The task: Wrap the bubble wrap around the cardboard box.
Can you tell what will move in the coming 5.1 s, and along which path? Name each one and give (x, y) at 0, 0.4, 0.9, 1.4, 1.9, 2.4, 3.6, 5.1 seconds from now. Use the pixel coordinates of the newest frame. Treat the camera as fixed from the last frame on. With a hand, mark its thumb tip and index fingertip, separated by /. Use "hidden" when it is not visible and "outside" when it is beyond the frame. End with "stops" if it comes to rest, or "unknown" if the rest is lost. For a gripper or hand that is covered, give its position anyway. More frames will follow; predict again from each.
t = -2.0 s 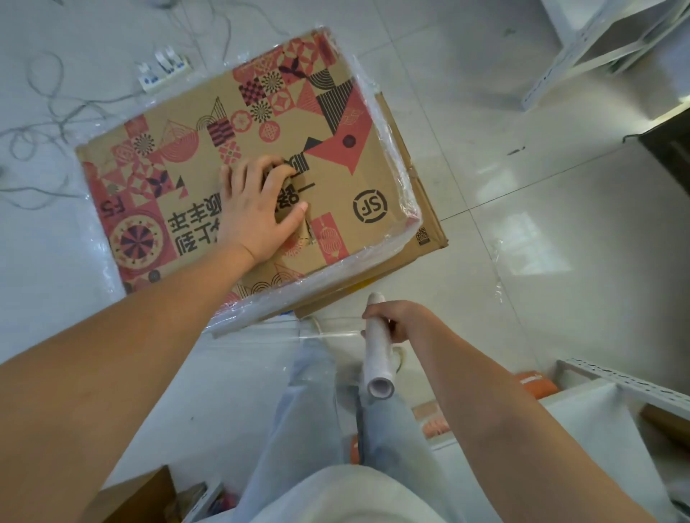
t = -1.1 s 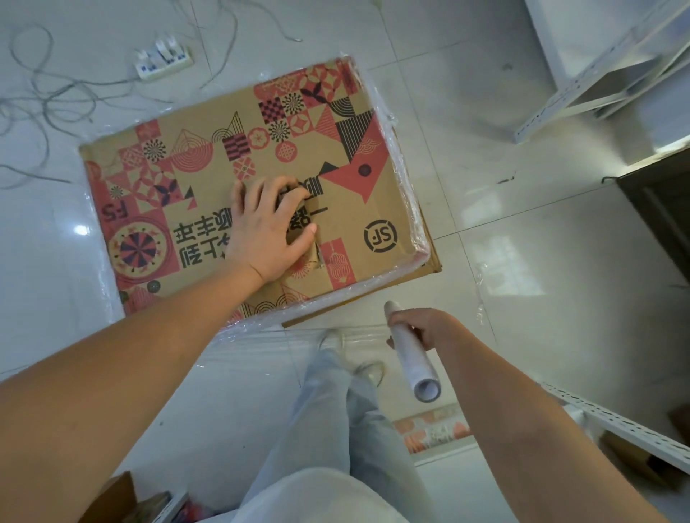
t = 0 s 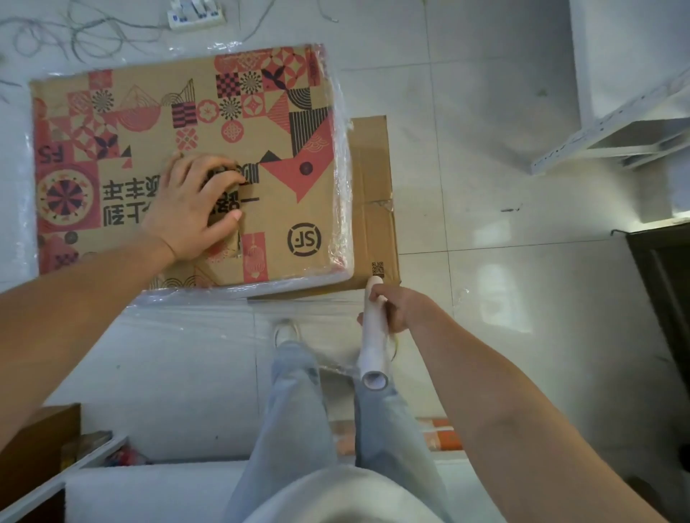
roll of clear plastic wrap: (374, 334) (386, 293) (378, 266) (370, 235) (379, 241) (383, 243) (396, 203) (397, 174)
left hand: (238, 209)/(235, 177) (236, 208)/(231, 177) (237, 209)/(235, 177) (239, 216)/(241, 187) (244, 209)/(243, 181) (300, 154)/(258, 167) (306, 144)/(256, 137) (296, 148)/(254, 139)
right hand: (366, 301)/(367, 312) (370, 282)/(367, 281) unknown

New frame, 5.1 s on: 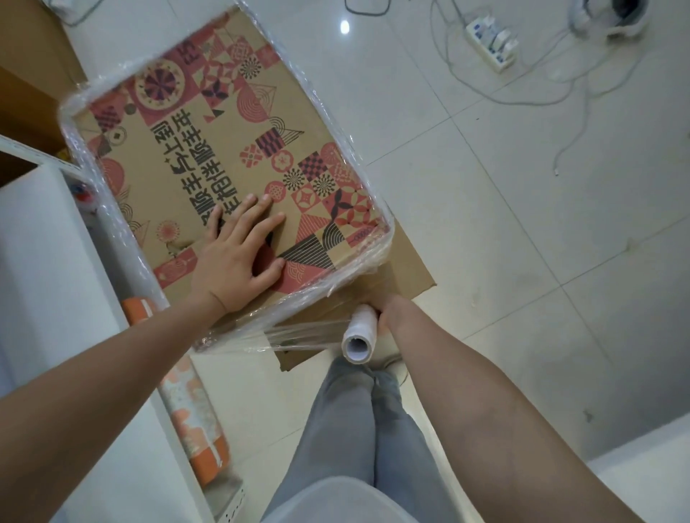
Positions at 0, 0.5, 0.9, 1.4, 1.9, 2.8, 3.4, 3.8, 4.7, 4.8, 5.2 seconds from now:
roll of clear plastic wrap: (361, 333) (385, 329) (394, 307) (406, 279) (402, 281) (431, 265) (421, 222) (398, 212) (419, 220) (412, 217) (413, 208)
left hand: (282, 256)/(280, 212) (281, 257)/(280, 215) (282, 260)/(280, 217) (283, 257)/(278, 212) (287, 228)/(271, 213) (306, 181)/(271, 191) (304, 184)/(269, 197) (311, 195)/(277, 198) (316, 186)/(275, 169) (313, 175)/(274, 162) (309, 163)/(271, 170)
right hand: (353, 300)/(354, 307) (366, 295)/(369, 307) unknown

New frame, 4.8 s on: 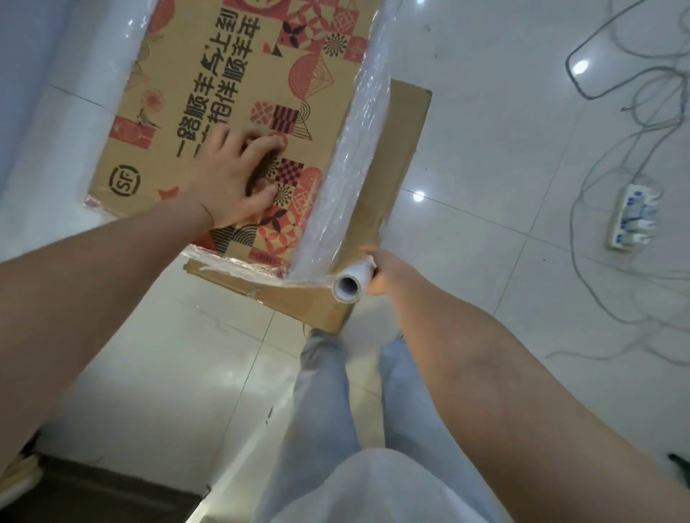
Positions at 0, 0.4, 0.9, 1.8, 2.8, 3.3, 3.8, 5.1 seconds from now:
roll of clear plastic wrap: (355, 279) (365, 273) (383, 265) (401, 235) (423, 208) (428, 172) (444, 165) (445, 128)
left hand: (278, 180)/(271, 137) (288, 167)/(265, 140) (287, 168)/(271, 135) (281, 161)/(271, 129) (284, 111)/(268, 128) (287, 109)/(270, 130) (291, 102)/(261, 89) (287, 98)/(252, 73)
right hand: (351, 254)/(352, 266) (371, 258)/(368, 263) (371, 246)/(374, 255) (384, 227)/(386, 227) (401, 191)/(403, 192) (398, 163)/(408, 171) (412, 153)/(414, 152) (419, 120)/(425, 131)

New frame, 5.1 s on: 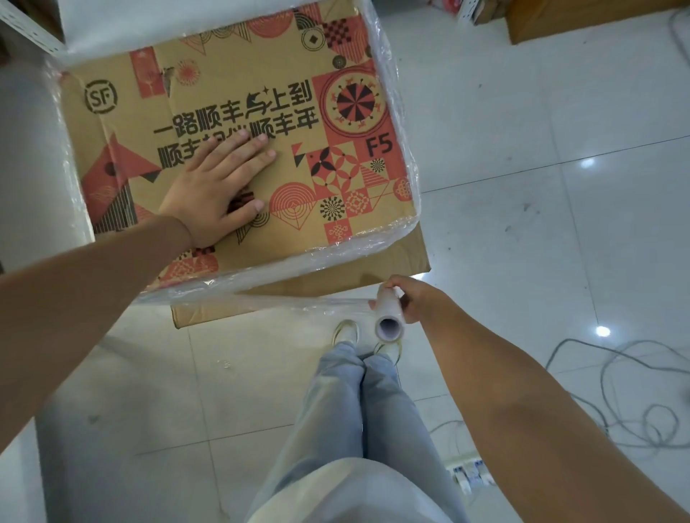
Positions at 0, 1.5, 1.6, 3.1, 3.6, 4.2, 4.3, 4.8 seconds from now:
roll of clear plastic wrap: (388, 314) (426, 274) (424, 261) (443, 214) (454, 207) (446, 197) (455, 205) (447, 184)
left hand: (263, 198)/(270, 149) (315, 139)/(270, 136) (315, 144)/(273, 130) (322, 143)/(286, 119) (326, 145)/(296, 111) (334, 110)/(289, 111) stops
right hand: (380, 288)/(380, 296) (412, 261)/(417, 261) (415, 264)/(415, 257) (430, 205)/(423, 216) (449, 196)/(450, 202) (420, 175)/(428, 193) (426, 183)/(430, 194) (415, 170)/(424, 182)

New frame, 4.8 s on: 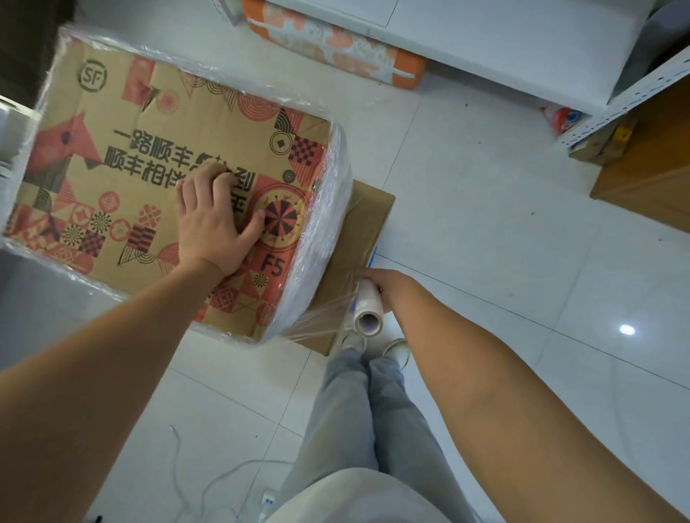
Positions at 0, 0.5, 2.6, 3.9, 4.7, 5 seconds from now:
roll of clear plastic wrap: (369, 307) (376, 290) (393, 247) (409, 204) (391, 176) (364, 163)
left hand: (258, 206)/(229, 182) (260, 209)/(229, 185) (257, 182)/(216, 152) (256, 183)/(216, 161) (225, 125)/(204, 151) (226, 127)/(206, 154)
right hand: (350, 277)/(354, 291) (359, 252)/(359, 266) (379, 207)/(380, 217) (377, 186)/(389, 190) (377, 167)/(382, 172) (351, 156)/(357, 160)

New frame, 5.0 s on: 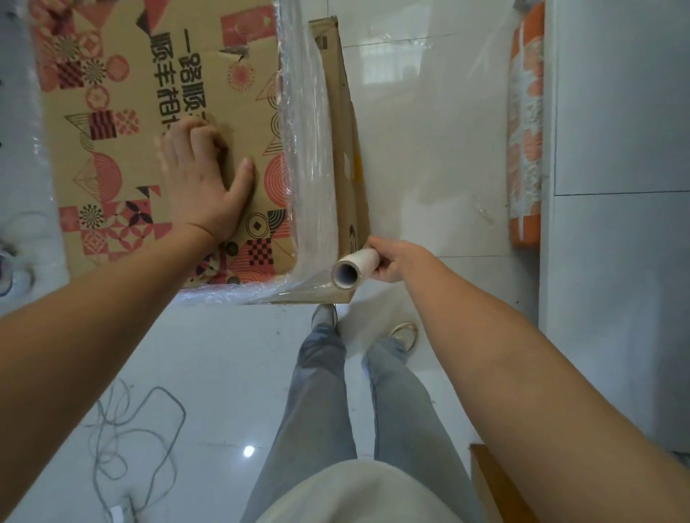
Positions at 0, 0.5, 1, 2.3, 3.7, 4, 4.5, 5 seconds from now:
roll of clear plastic wrap: (356, 267) (341, 235) (348, 234) (366, 233) (393, 203) (403, 182) (394, 160) (405, 141)
left hand: (246, 158)/(215, 149) (249, 162)/(217, 152) (248, 160)/(217, 149) (237, 113)/(206, 105) (225, 76)/(198, 99) (227, 72)/(199, 97) (222, 80)/(192, 98) (217, 79)/(188, 102)
right hand: (356, 253)/(359, 257) (345, 230)/(350, 240) (360, 227)/(363, 241) (341, 194)/(347, 206) (364, 181)/(376, 184) (375, 152)/(382, 162) (369, 131)/(376, 129) (366, 119)/(378, 117)

